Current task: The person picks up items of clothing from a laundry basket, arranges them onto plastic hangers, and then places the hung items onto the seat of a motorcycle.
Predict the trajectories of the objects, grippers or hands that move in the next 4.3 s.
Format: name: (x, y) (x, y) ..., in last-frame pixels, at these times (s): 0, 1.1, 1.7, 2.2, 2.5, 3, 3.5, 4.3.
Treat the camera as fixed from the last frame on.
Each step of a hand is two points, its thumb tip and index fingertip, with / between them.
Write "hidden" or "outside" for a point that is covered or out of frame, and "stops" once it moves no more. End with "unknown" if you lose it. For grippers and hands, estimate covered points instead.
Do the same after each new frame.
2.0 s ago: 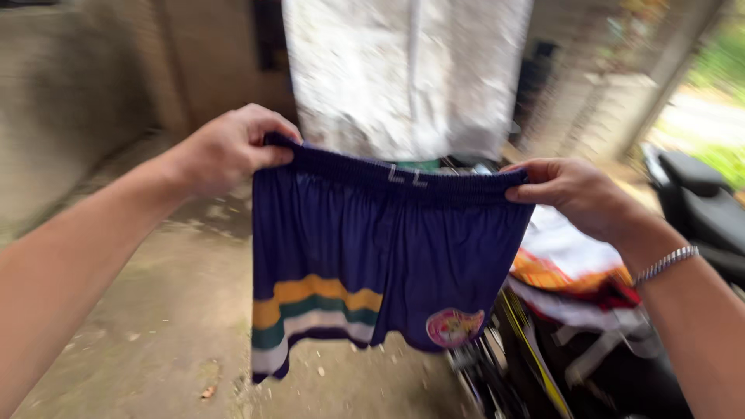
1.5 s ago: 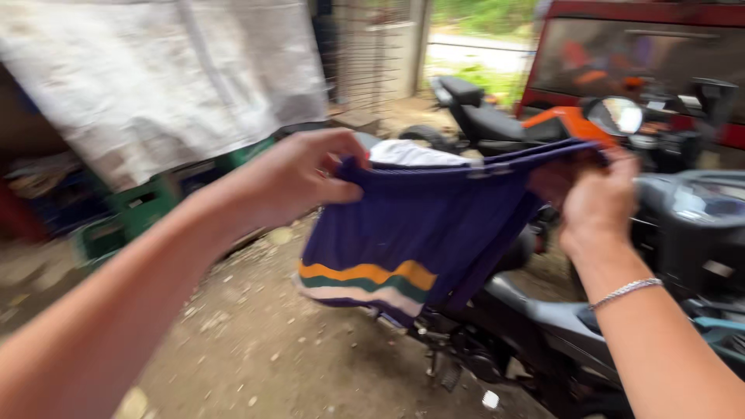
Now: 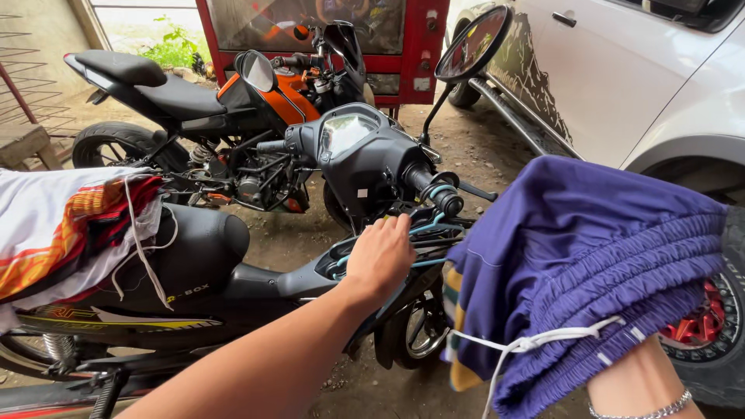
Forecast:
purple striped sports shorts: (576, 279) (482, 311) outside outside outside outside outside outside
light blue plastic hanger: (425, 236) (324, 300) outside outside outside outside hidden hidden
left hand: (405, 247)/(403, 236) (307, 312)/(312, 313) outside outside unknown
right hand: (631, 230)/(617, 223) (525, 224)/(504, 219) (229, 327)/(201, 334) outside outside outside unknown

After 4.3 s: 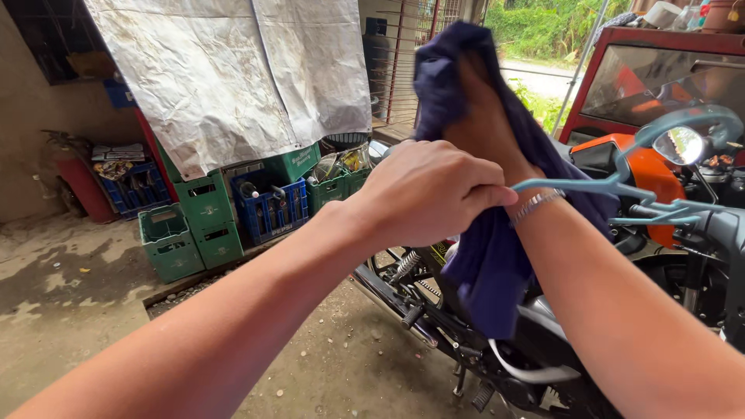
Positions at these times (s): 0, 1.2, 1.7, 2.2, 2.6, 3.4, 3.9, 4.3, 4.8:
purple striped sports shorts: (489, 221) (431, 265) (391, 240) (384, 245) (372, 250) (373, 264) (395, 247) (386, 254) (381, 265)
light blue plastic hanger: (623, 196) (423, 143) (390, 135) (381, 138) (359, 134) (373, 138) (400, 137) (411, 136) (382, 156)
left hand: (501, 194)/(481, 195) (376, 220)/(356, 194) (339, 215)/(337, 190) (358, 227)/(353, 201) (319, 218)/(322, 192) (329, 181)/(311, 182) (333, 211)/(329, 211) (315, 187)/(312, 183) (355, 202)/(345, 221)
right hand: (440, 98)/(436, 72) (476, 193)/(449, 190) (478, 206)/(470, 215) (415, 172)/(405, 176) (465, 174)/(459, 173) (398, 154)/(409, 147) (420, 140)/(438, 159) (433, 143)/(448, 166) (415, 155)/(426, 150)

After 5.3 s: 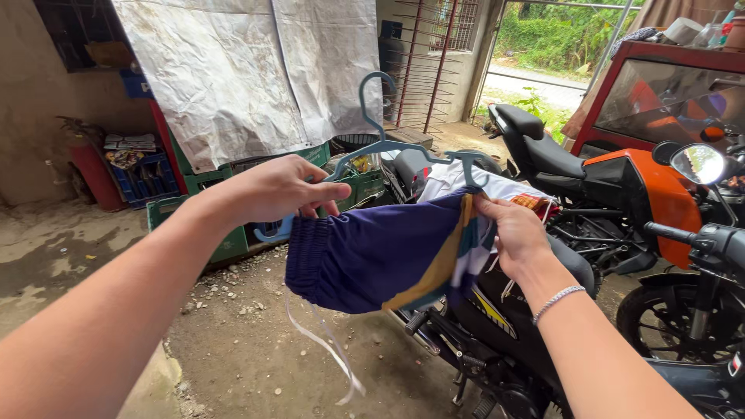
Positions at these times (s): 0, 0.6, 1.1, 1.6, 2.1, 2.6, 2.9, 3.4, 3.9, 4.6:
purple striped sports shorts: (390, 254) (409, 300) (461, 220) (495, 184) (498, 148) (514, 97) (510, 91) (499, 107) (505, 104) (517, 90)
light blue plastic hanger: (384, 157) (435, 189) (493, 151) (524, 116) (536, 104) (534, 72) (527, 66) (540, 62) (541, 67) (525, 65)
left hand: (353, 191)/(333, 215) (431, 237)/(413, 246) (417, 170)/(393, 134) (453, 125)/(455, 141) (479, 109)/(472, 125) (529, 63)/(525, 89) (505, 62)/(505, 74) (484, 78)/(490, 90) (489, 82)/(491, 94) (526, 88)/(532, 87)
right hand: (479, 199)/(470, 202) (408, 202)/(410, 212) (505, 159)/(491, 168) (543, 122)/(533, 138) (548, 110)/(543, 123) (540, 59)/(532, 68) (529, 52)/(523, 61) (560, 64)/(546, 78) (563, 75)/(553, 89) (546, 52)/(537, 56)

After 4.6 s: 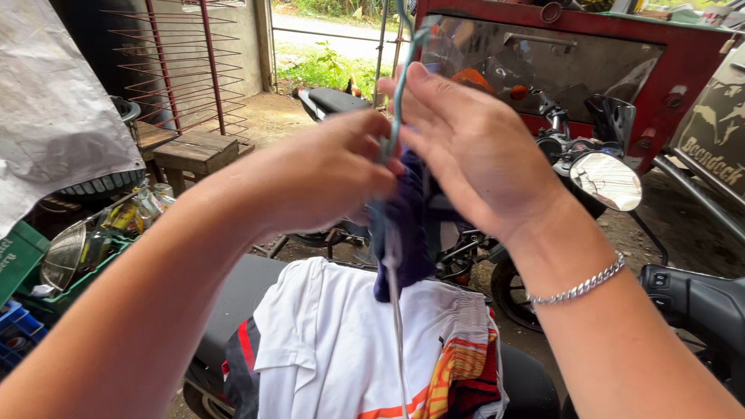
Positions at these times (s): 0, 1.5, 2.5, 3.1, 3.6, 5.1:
purple striped sports shorts: (402, 227) (389, 340) (404, 341) (404, 344) (404, 344) hidden
light blue plastic hanger: (393, 128) (395, 237) (421, 267) (450, 276) hidden hidden
left hand: (402, 175)/(405, 153) (332, 233)/(332, 227) (371, 264)/(370, 250) (626, 390)/(609, 361) outside outside
right hand: (434, 74)/(399, 75) (461, 276)/(473, 265) (480, 284)/(474, 283) outside outside unknown

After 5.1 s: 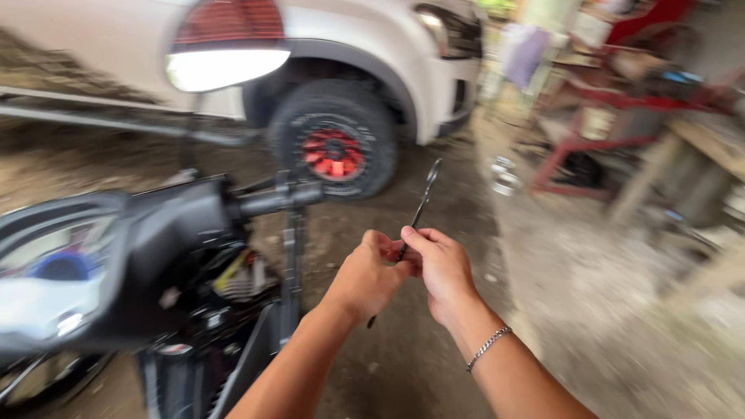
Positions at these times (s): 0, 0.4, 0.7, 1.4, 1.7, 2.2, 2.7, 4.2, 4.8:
black plastic hanger: (410, 233) (651, 378) outside outside outside outside outside outside outside
left hand: (407, 264)/(390, 247) (565, 378)/(580, 379) outside outside outside outside outside outside outside
right hand: (409, 230)/(403, 240) (668, 405)/(658, 411) outside outside outside outside outside outside unknown

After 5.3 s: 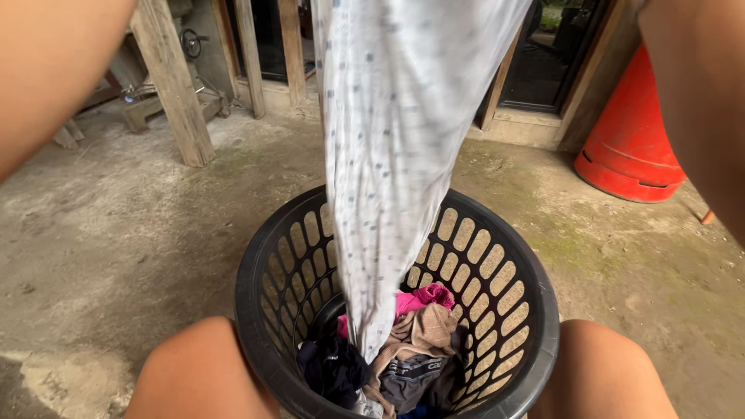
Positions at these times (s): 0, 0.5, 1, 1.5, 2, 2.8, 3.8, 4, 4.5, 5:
black plastic hanger: (261, 78) (267, 34) (350, 3) (378, 34) outside outside outside outside outside (447, 61)
white patterned pants: (390, 140) (387, 140) (397, 153) (407, 151) (412, 97) (428, 125) (431, 108) (444, 117) (431, 132) (421, 133)
left hand: (335, 34)/(327, 42) (341, 29)/(342, 34) (308, 29)/(326, 15) (344, 65)/(373, 53) outside outside outside outside outside outside
right hand: outside/(472, 13) (497, 55)/(488, 44) (484, 48)/(487, 51) (482, 72)/(486, 72) outside/(538, 0) outside outside (458, 18)/outside outside outside

